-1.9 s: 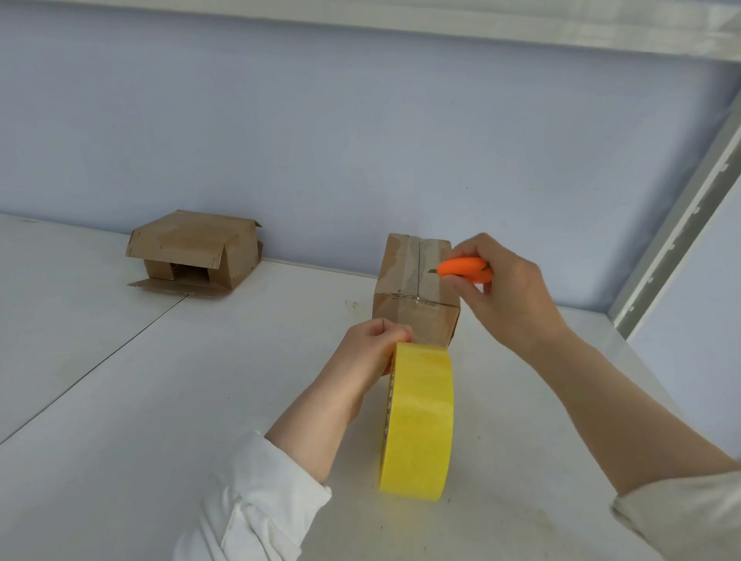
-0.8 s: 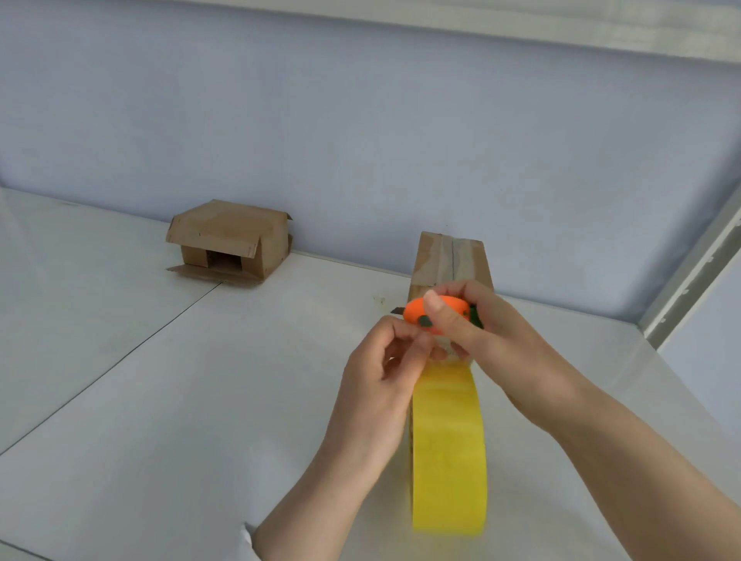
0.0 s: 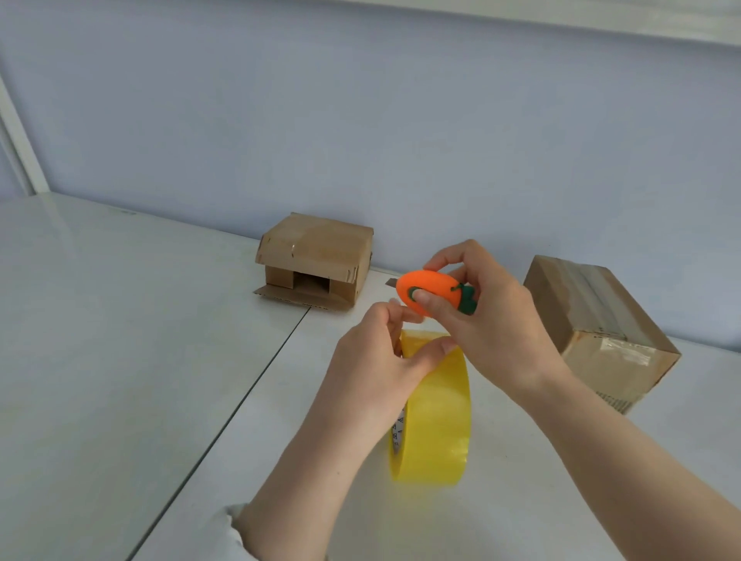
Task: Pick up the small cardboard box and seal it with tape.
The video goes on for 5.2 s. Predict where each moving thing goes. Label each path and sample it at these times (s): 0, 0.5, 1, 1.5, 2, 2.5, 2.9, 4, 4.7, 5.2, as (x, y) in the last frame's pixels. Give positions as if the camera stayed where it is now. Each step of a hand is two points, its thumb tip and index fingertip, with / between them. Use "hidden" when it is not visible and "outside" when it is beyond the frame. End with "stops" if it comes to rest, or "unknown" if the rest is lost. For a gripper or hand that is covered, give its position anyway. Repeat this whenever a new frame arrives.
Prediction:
yellow tape roll: (431, 407) (409, 400) (403, 317) stops
orange carrot-shaped cutter: (433, 290) (397, 312) (423, 319) stops
small cardboard box with white label: (602, 332) (602, 332) (590, 341) (669, 425) (657, 446) (646, 445) (686, 442) (683, 483) (676, 491) (737, 468)
left hand: (456, 334)/(428, 310) (442, 327)/(405, 263) (626, 353)/(612, 287) (716, 364)/(698, 334) (706, 357)/(677, 325) (680, 362)/(650, 335) (671, 392)/(642, 377) (661, 362)/(583, 290) (688, 405)/(656, 352) (692, 418)/(661, 343)
right hand: (409, 287)/(427, 272) (415, 278)/(400, 307) (603, 343)/(591, 309) outside (700, 367)/(667, 327) (686, 374)/(660, 329) outside outside (707, 422)/(680, 363) outside

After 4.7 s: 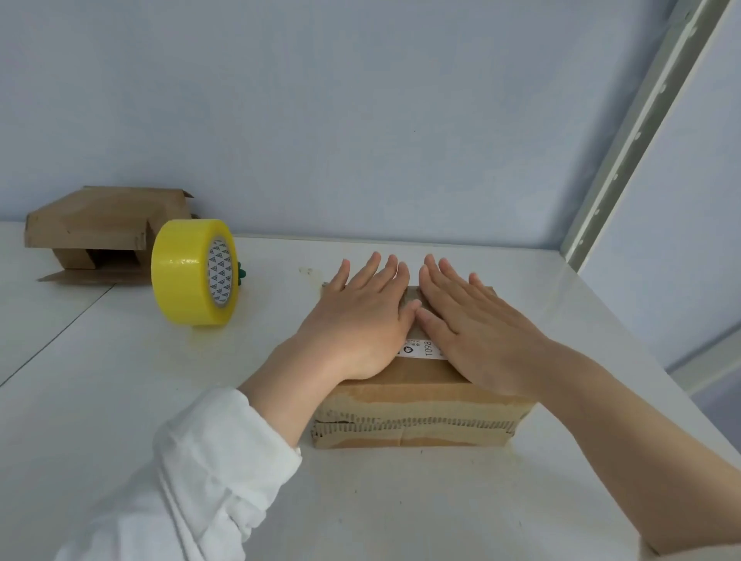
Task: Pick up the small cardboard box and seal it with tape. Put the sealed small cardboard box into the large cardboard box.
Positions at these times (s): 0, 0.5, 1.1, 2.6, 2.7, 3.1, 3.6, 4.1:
small cardboard box with white label: (417, 370) (424, 337) (423, 368) outside hidden hidden hidden outside
left hand: (412, 295)/(404, 256) (357, 302)/(341, 241) (418, 278)/(419, 245) outside unknown
right hand: (417, 305)/(416, 261) (501, 307)/(492, 266) (419, 285)/(414, 245) unknown

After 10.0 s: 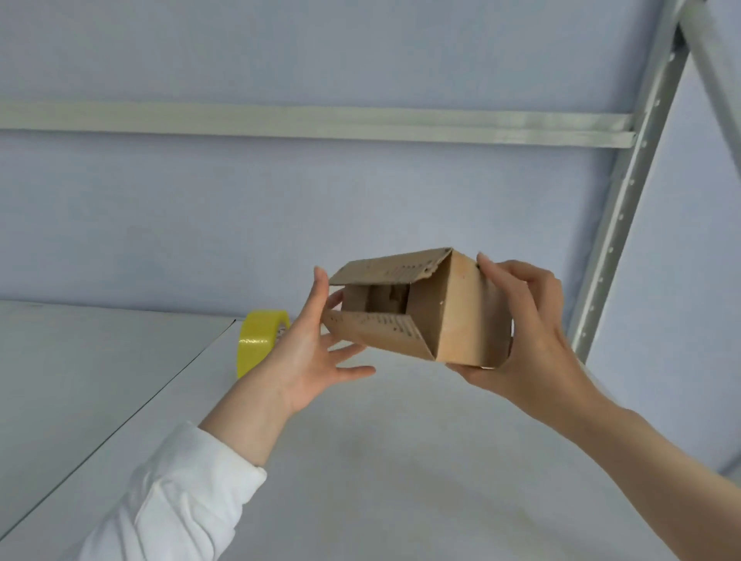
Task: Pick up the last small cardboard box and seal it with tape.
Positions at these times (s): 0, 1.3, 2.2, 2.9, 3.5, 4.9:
yellow tape roll: (261, 340) (261, 340) (261, 340) (256, 420) (266, 422) (406, 385)
orange carrot-shaped cutter: (291, 353) (291, 353) (291, 353) (296, 336) (306, 342) hidden
small cardboard box with torn flaps: (419, 308) (397, 442) (385, 445) stops
left hand: (327, 269)/(359, 289) (355, 368)/(357, 373) (231, 363)/(217, 345) (245, 359)/(226, 368) (261, 352)/(245, 348) (386, 280)/(380, 290)
right hand: (449, 369)/(477, 257) (436, 398)/(428, 418) (247, 327)/(275, 316) (229, 337)/(241, 328) (263, 317)/(242, 330) (405, 433)/(393, 392)

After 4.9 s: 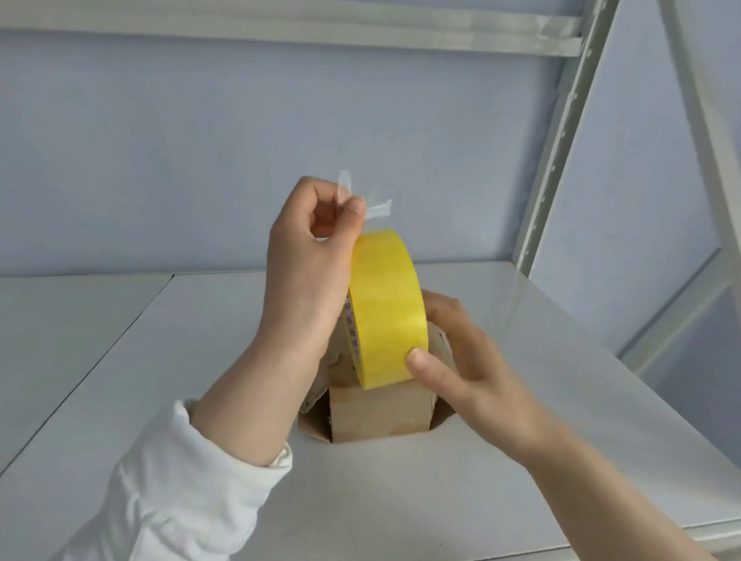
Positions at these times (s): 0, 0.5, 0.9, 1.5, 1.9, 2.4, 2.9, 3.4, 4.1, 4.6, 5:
yellow tape roll: (384, 309) (380, 303) (362, 273) (376, 289) (373, 284) (367, 279) (402, 366) (395, 473) (400, 432) (381, 382) (381, 422)
small cardboard box with torn flaps: (377, 391) (377, 391) (377, 391) (377, 391) (377, 391) (377, 391) (338, 364) (358, 358) (344, 351) (342, 319) (363, 323)
left hand: (358, 197)/(354, 207) (365, 214)/(354, 225) (356, 233)/(349, 226) (355, 290)/(358, 291) (358, 283)/(343, 302) (358, 291)/(325, 295) (365, 283)/(328, 301) (372, 267)/(359, 291) (419, 274)/(411, 240) (408, 303)/(409, 269) (405, 299)/(408, 269)
right hand: (403, 349)/(380, 314) (362, 305)/(363, 290) (346, 244)/(335, 278) (352, 229)/(356, 249) (351, 213)/(361, 254) (354, 248)/(342, 282) (366, 271)/(369, 331) (384, 373)/(364, 420) (397, 342)/(378, 384) (363, 319)/(358, 347) (367, 373)/(357, 403)

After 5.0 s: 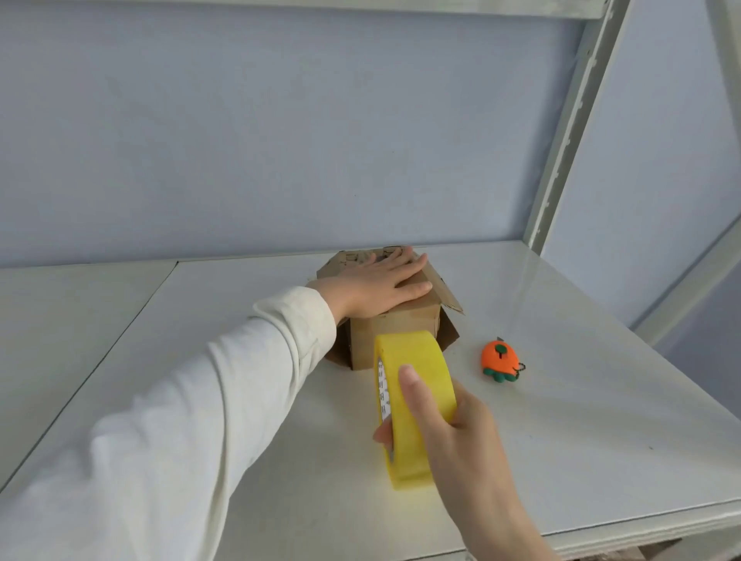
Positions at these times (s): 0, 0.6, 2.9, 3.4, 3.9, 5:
yellow tape roll: (413, 408) (414, 403) (416, 430) stops
orange carrot-shaped cutter: (500, 360) (500, 360) (417, 311) (408, 313) (419, 320) (452, 317)
left hand: (425, 282)/(425, 251) (444, 281)/(423, 245) (392, 323)/(372, 325) unknown
right hand: (401, 359)/(387, 390) (399, 330)/(382, 380) (400, 321)/(387, 308) (392, 328)/(377, 316) (406, 334)/(393, 324) (433, 334)/(420, 321)

